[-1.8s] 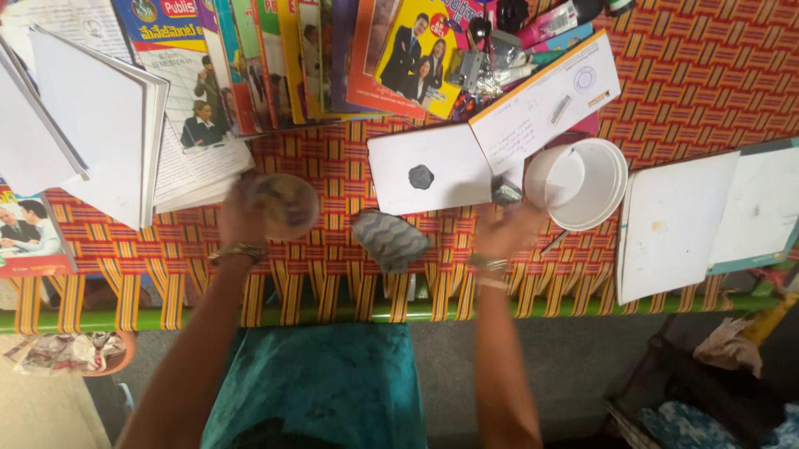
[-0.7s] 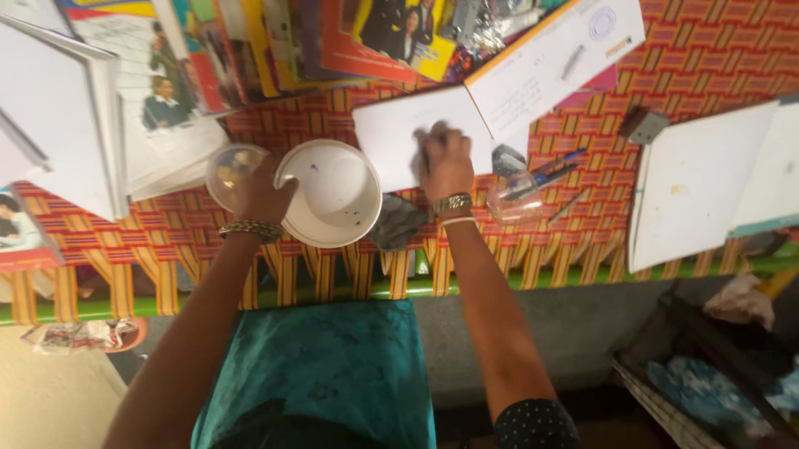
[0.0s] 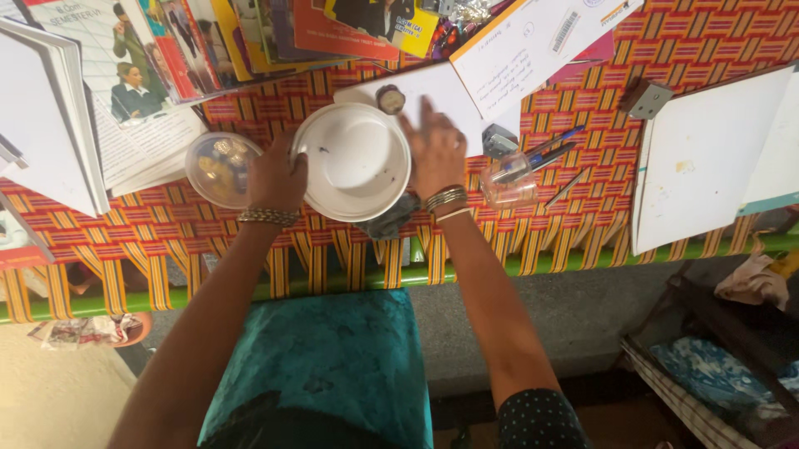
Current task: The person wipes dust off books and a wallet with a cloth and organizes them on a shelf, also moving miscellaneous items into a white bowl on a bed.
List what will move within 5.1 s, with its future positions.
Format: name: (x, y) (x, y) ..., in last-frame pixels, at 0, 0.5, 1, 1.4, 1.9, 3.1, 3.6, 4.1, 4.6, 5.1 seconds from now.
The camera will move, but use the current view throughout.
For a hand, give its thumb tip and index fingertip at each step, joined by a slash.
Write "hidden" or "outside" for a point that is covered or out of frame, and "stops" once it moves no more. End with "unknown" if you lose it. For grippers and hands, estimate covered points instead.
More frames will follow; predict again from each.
white plastic bowl: (351, 162) (332, 137) (330, 113) (300, 111) (362, 215) (378, 192) (349, 175) (349, 175) (349, 158) (367, 156)
small dark round cap: (391, 100) (396, 104) (339, 113) stops
white envelope with orange edge: (539, 45) (539, 45) (539, 45) (539, 45) (538, 110) (646, 62) stops
plain white envelopes: (431, 100) (467, 110) (459, 105) (431, 121) (422, 226) stops
grey plug adapter: (455, 2) (455, 2) (455, 2) (455, 2) (455, 2) (455, 2) (455, 2) (372, 122) (342, 165) (371, 132)
small black charger: hidden hidden hidden hidden hidden hidden hidden (429, 126) (429, 126) (465, 128)
pink illustrated booklet: (587, 55) (587, 55) (587, 55) (587, 55) (587, 55) (587, 55) (587, 55) (521, 90) (539, 79) (539, 79)
left hand: (303, 157)/(295, 133) (288, 143)/(266, 117) (286, 136)/(266, 96) (256, 137)/(231, 99) (322, 207)/(314, 189) (347, 165)/(337, 158) (369, 137)/(377, 106) (410, 73)/(414, 68) (338, 198)/(342, 158) (340, 171)/(346, 140)
right hand: (411, 153)/(407, 116) (405, 115)/(396, 94) (389, 95)/(398, 60) (399, 115)/(409, 74) (491, 165)/(531, 158) (432, 175)/(432, 153) (441, 93)/(464, 31) (463, 153)/(472, 144) (435, 172)/(434, 154) (450, 136)/(476, 108)

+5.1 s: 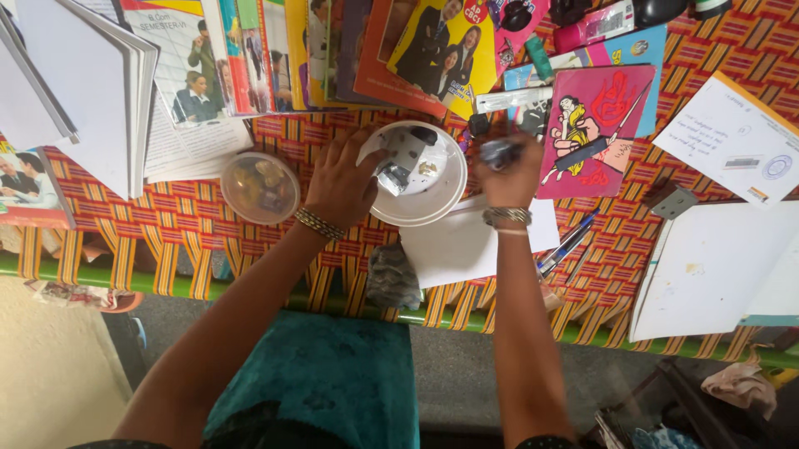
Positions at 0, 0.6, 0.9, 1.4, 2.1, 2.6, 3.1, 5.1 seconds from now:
white plastic bowl: (412, 173) (409, 166) (401, 166) (399, 168) (392, 198) (365, 188) (358, 199) (353, 191)
small black charger: (499, 155) (356, 166) stops
keychain with red beads: (472, 132) (472, 132) (474, 117) (460, 200) (363, 201) stops
left hand: (372, 179)/(385, 149) (361, 174)/(370, 139) (362, 183)/(362, 145) (359, 181)/(370, 130) (354, 206)/(369, 167) (377, 226)/(382, 200) (385, 227)/(380, 190) (336, 211)/(331, 177)
right hand: (485, 161)/(515, 138) (485, 154)/(499, 131) (461, 132)/(473, 101) (460, 198)/(468, 178) (484, 178)/(487, 163) (482, 163)/(499, 161) (447, 207)/(449, 198) outside

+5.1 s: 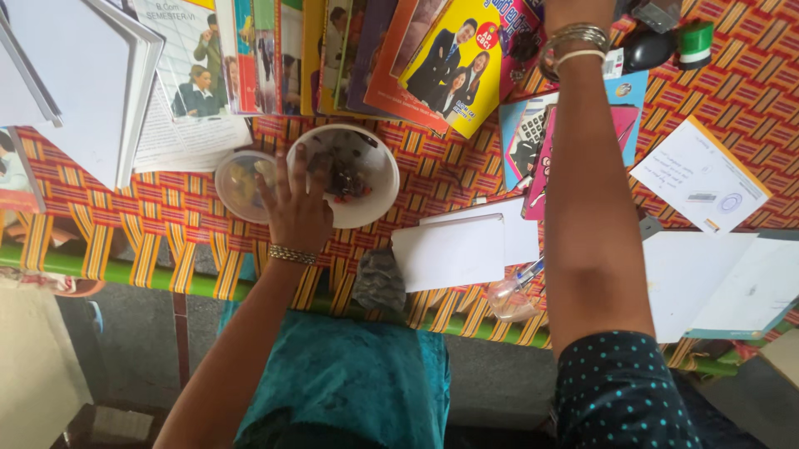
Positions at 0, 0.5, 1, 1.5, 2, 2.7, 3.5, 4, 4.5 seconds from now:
white plastic bowl: (343, 176) (335, 170) (336, 169) (355, 173) (350, 157) stops
pink hinged plastic box: hidden hidden hidden (462, 222) (435, 265) (436, 252) (425, 247) (425, 241) (421, 240)
small white stick: hidden hidden hidden hidden hidden (478, 184) (459, 133) (442, 116) (440, 107)
left hand: (323, 204)/(321, 170) (326, 196)/(319, 161) (328, 193)/(319, 160) (344, 185)/(337, 151) (367, 232)/(378, 201) (378, 235)/(379, 218) (379, 228)/(378, 219) stops
right hand: outside outside outside (450, 289)/(458, 278) (433, 283)/(444, 266) (488, 179)/(489, 172) (456, 136)/(463, 122) (447, 121)/(453, 109) (442, 107)/(453, 101)

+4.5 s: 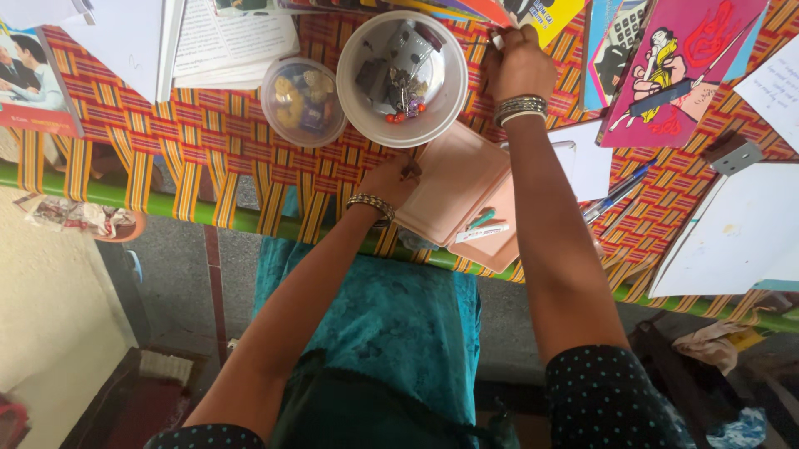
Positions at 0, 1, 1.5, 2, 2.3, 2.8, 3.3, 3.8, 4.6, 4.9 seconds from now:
pink hinged plastic box: (462, 197) (487, 201) (486, 203) (498, 208) (487, 207) stops
small white stick: (497, 40) (543, 224) (516, 206) (508, 208) (502, 209) (491, 212) stops
black round earphones: outside outside outside outside outside outside outside outside (616, 7) (606, 7)
left hand: (417, 181)/(416, 172) (409, 195)/(404, 181) (408, 196)/(404, 186) (424, 208)/(430, 183) (476, 170)/(494, 156) (445, 132)/(471, 104) (456, 129)/(476, 107) (455, 131)/(476, 107) (461, 121)/(487, 94) (469, 114)/(488, 91)
right hand: (494, 45)/(507, 39) (523, 226)/(525, 224) (491, 212)/(513, 207) (544, 218)/(568, 204) (559, 192)/(583, 174) (644, 58)/(667, 23) (639, 41)/(651, 21) outside (613, 2)/outside outside

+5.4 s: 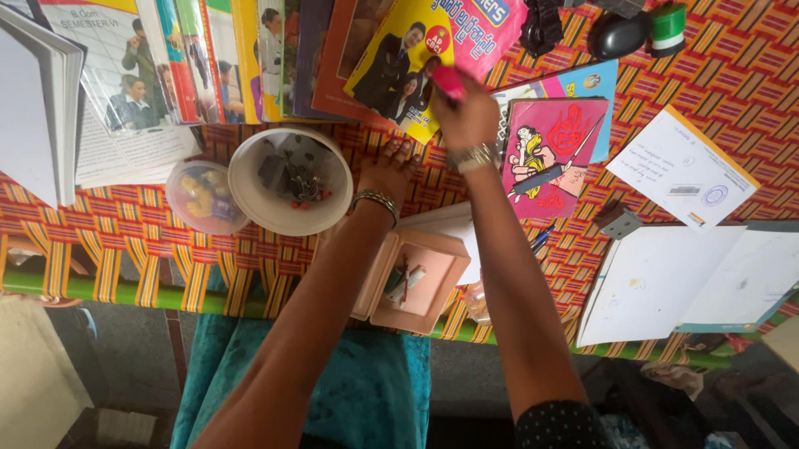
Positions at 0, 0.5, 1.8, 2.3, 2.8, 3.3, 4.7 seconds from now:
pink bottle with white label: (447, 82) (406, 265) stops
black computer mouse: (618, 34) (618, 34) (618, 34) (618, 34) (618, 34) (618, 34) (519, 51)
black round earphones: (442, 230) (411, 309) (411, 309) hidden hidden hidden hidden
black strap bundle: (542, 26) (542, 26) (526, 79) (417, 293) stops
left hand: (396, 186)/(417, 156) (407, 178)/(425, 152) (397, 182)/(413, 155) (408, 174)/(425, 145) (407, 178)/(423, 156) (402, 181)/(422, 160) (377, 160)/(401, 139)
right hand: (439, 107)/(445, 96) (448, 229)/(448, 211) (533, 53)/(552, 33) (422, 296)/(409, 269) (403, 194)/(413, 179) (430, 175)/(433, 170) (507, 56)/(527, 46)

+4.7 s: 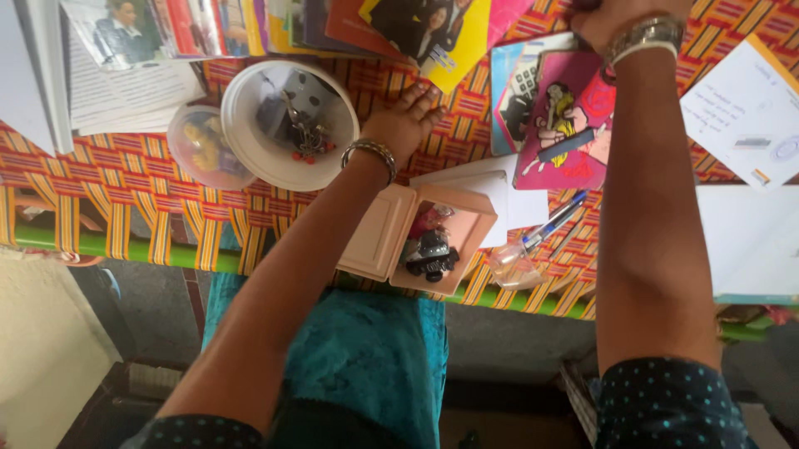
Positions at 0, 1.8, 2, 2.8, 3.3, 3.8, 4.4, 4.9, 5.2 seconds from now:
pink hinged plastic box: (418, 237) (407, 263) (405, 256) (426, 271) (429, 274) (459, 272) (424, 264) (434, 270) (347, 274)
black computer mouse: (593, 6) (432, 301) (432, 301) (432, 301) (432, 301) hidden hidden hidden hidden
grey plug adapter: hidden (738, 51) (595, 268) (507, 410) (507, 410) hidden hidden hidden hidden
left hand: (414, 129)/(440, 107) (342, 245)/(309, 221) (342, 239)/(331, 235) (358, 260)/(350, 250) (373, 266)/(362, 253) (429, 340)/(440, 307) (406, 311)/(394, 288) (367, 251)/(363, 241) (309, 230)/(339, 224)
right hand: (571, 16)/(594, 5) (605, 78)/(661, 55) (490, 236)/(527, 214) (429, 283)/(480, 263) (458, 273)/(488, 250) (517, 275)/(489, 251) (451, 265)/(456, 248) (453, 277)/(450, 256) (387, 285)/(400, 252)

